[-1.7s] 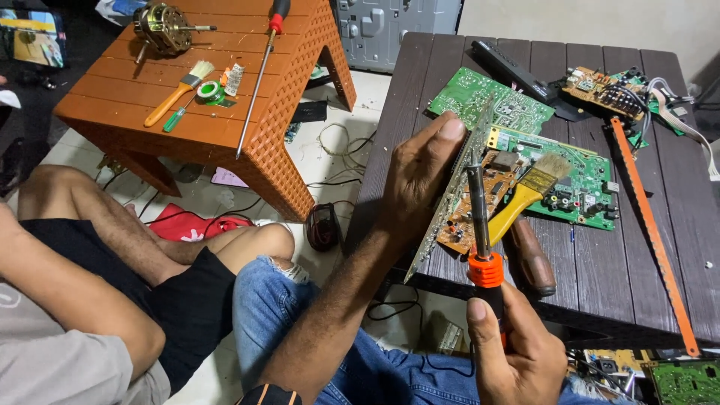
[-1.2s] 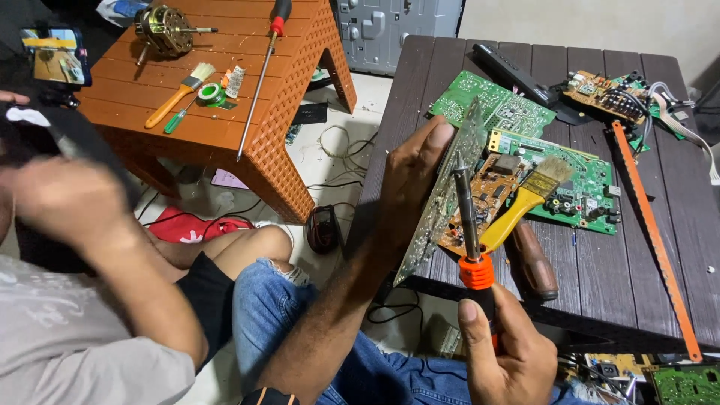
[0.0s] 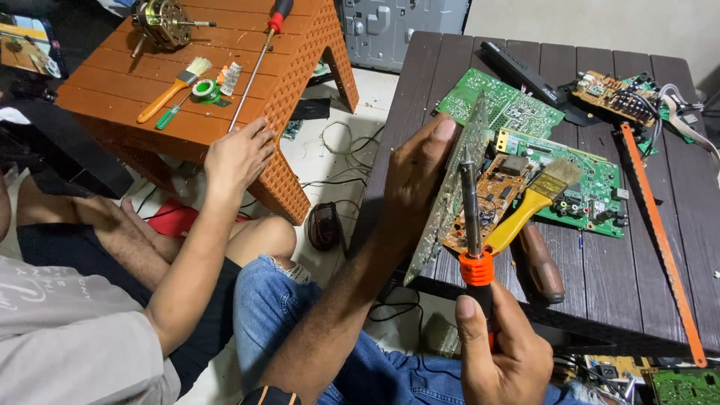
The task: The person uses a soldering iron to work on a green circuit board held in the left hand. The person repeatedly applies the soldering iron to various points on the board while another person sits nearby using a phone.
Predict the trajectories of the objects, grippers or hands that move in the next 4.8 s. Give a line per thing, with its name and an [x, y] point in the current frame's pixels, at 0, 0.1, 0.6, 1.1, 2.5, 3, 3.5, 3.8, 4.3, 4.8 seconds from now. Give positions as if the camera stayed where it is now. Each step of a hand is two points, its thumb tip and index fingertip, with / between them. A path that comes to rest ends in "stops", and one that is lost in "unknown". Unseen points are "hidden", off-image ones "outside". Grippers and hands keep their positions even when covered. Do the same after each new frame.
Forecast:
soldering iron with orange collar: [476, 269] [482, 267] [470, 272] [475, 272] [478, 273] [481, 273] [484, 274] [489, 273] [493, 246] [489, 238]
large green and brown circuit board: [449, 188] [456, 192] [449, 187] [451, 188] [449, 186] [452, 185] [454, 187] [455, 190] [466, 178] [460, 172]
left hand: [446, 136]/[446, 172] [452, 138]/[452, 174] [447, 133]/[438, 177] [449, 130]/[436, 176] [444, 134]/[443, 171] [447, 136]/[448, 171] [451, 132]/[447, 169] [450, 138]/[458, 169] [466, 122]/[490, 121] [463, 113]/[475, 131]
right hand: [468, 301]/[481, 267] [469, 299]/[484, 264] [459, 305]/[470, 273] [465, 306]/[476, 274] [475, 307]/[461, 283] [471, 305]/[485, 272] [477, 307]/[473, 283] [481, 304]/[472, 278] [483, 275]/[484, 253] [481, 268]/[486, 240]

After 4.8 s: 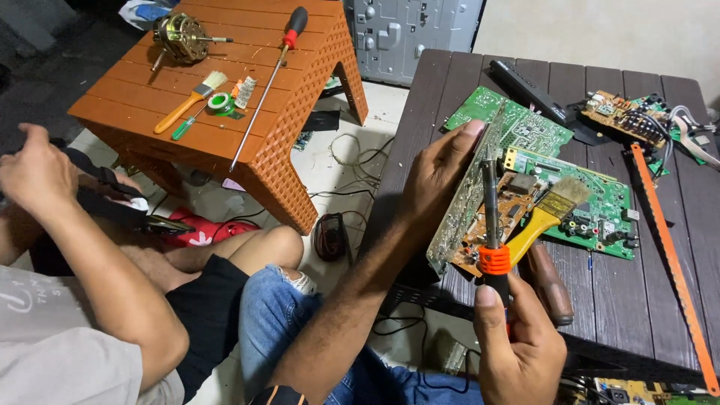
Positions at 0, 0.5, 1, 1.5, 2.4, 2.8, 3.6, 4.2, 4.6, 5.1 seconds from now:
soldering iron with orange collar: [494, 260] [501, 263] [504, 263] [512, 267] [521, 270] [514, 270] [512, 272] [510, 272] [526, 280] [597, 279]
large green and brown circuit board: [466, 194] [469, 196] [473, 194] [479, 193] [485, 195] [484, 195] [485, 196] [482, 197] [486, 202] [519, 235]
left hand: [469, 136]/[481, 153] [473, 138]/[494, 129] [473, 147]/[487, 124] [480, 148]/[496, 127] [488, 147]/[502, 130] [487, 143]/[509, 144] [489, 144]/[506, 164] [480, 144]/[492, 175] [472, 142]/[481, 185] [451, 157]/[509, 181]
right hand: [486, 291]/[491, 262] [493, 293]/[497, 266] [499, 295]/[499, 268] [510, 299]/[493, 279] [519, 301]/[502, 283] [510, 303]/[493, 287] [504, 302]/[488, 286] [504, 304]/[488, 285] [521, 312]/[502, 283] [514, 307]/[551, 293]

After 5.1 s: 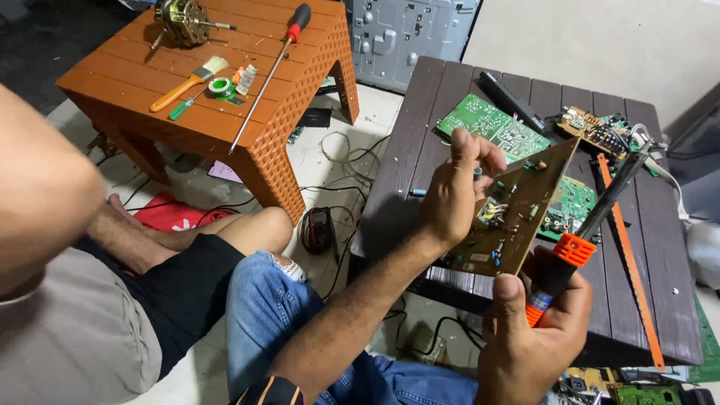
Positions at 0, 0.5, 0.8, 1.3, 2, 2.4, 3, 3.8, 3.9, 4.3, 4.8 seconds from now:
soldering iron with orange collar: [575, 250] [583, 262] [579, 259] [571, 257] [530, 249] [501, 250] [496, 246] [503, 299] [498, 297] [479, 236] [483, 234]
large green and brown circuit board: [512, 214] [511, 219] [508, 219] [500, 217] [502, 199] [470, 185] [473, 184] [511, 208] [506, 207] [466, 192] [458, 181]
small teal capacitor: [477, 172] hidden hidden hidden hidden hidden hidden [408, 181] [408, 181] hidden hidden
left hand: [458, 143]/[502, 170] [448, 138]/[464, 133] [440, 137]/[459, 173] [453, 143]/[465, 162] [502, 150]/[504, 164] [477, 136]/[485, 141] [481, 140]/[485, 154] [510, 148]/[498, 171] [505, 147]/[496, 170] [467, 138]/[473, 149] [458, 133]/[464, 124]
right hand: [507, 273]/[535, 266] [521, 281]/[543, 281] [521, 279]/[545, 279] [512, 278]/[537, 269] [496, 275]/[505, 254] [488, 277]/[487, 261] [490, 275]/[490, 256] [507, 277]/[490, 307] [502, 275]/[485, 302] [471, 263]/[469, 245] [479, 260]/[479, 241]

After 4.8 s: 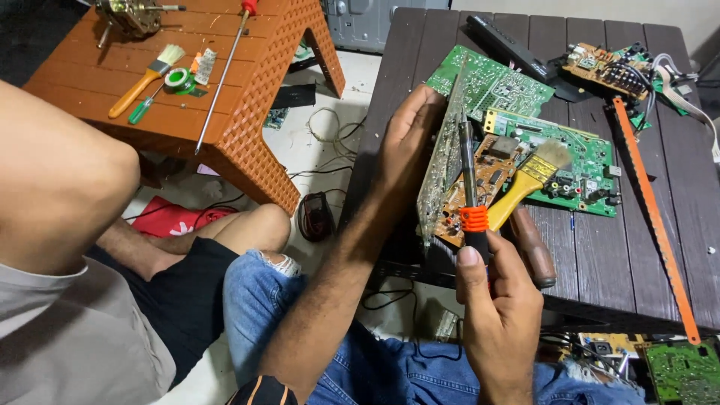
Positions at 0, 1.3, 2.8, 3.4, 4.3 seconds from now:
soldering iron with orange collar: [474, 219] [486, 208] [507, 203] stops
left hand: [433, 101]/[444, 88] [433, 102]/[435, 86] [424, 112]/[431, 92] [423, 115]/[429, 94] [430, 112]/[435, 93]
right hand: [469, 252]/[471, 226] [481, 244]/[490, 210] [506, 244]/[518, 200] [497, 243]/[514, 197] [501, 240]/[514, 198]

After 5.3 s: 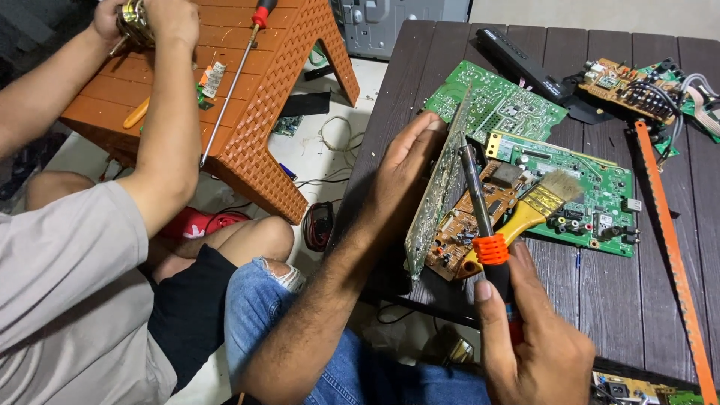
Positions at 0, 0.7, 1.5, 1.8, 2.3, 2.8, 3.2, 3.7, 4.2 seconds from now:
left hand: [427, 137]/[435, 113] [435, 133]/[450, 114] [435, 134]/[444, 110] [436, 133]/[449, 112] [434, 135]/[444, 113] stops
right hand: [489, 289]/[506, 243] [488, 289]/[503, 248] [487, 289]/[502, 249] [489, 294]/[499, 258] [487, 294]/[496, 259] [487, 293]/[495, 263] [488, 291]/[492, 259] [484, 290]/[487, 257] [481, 289]/[480, 265]

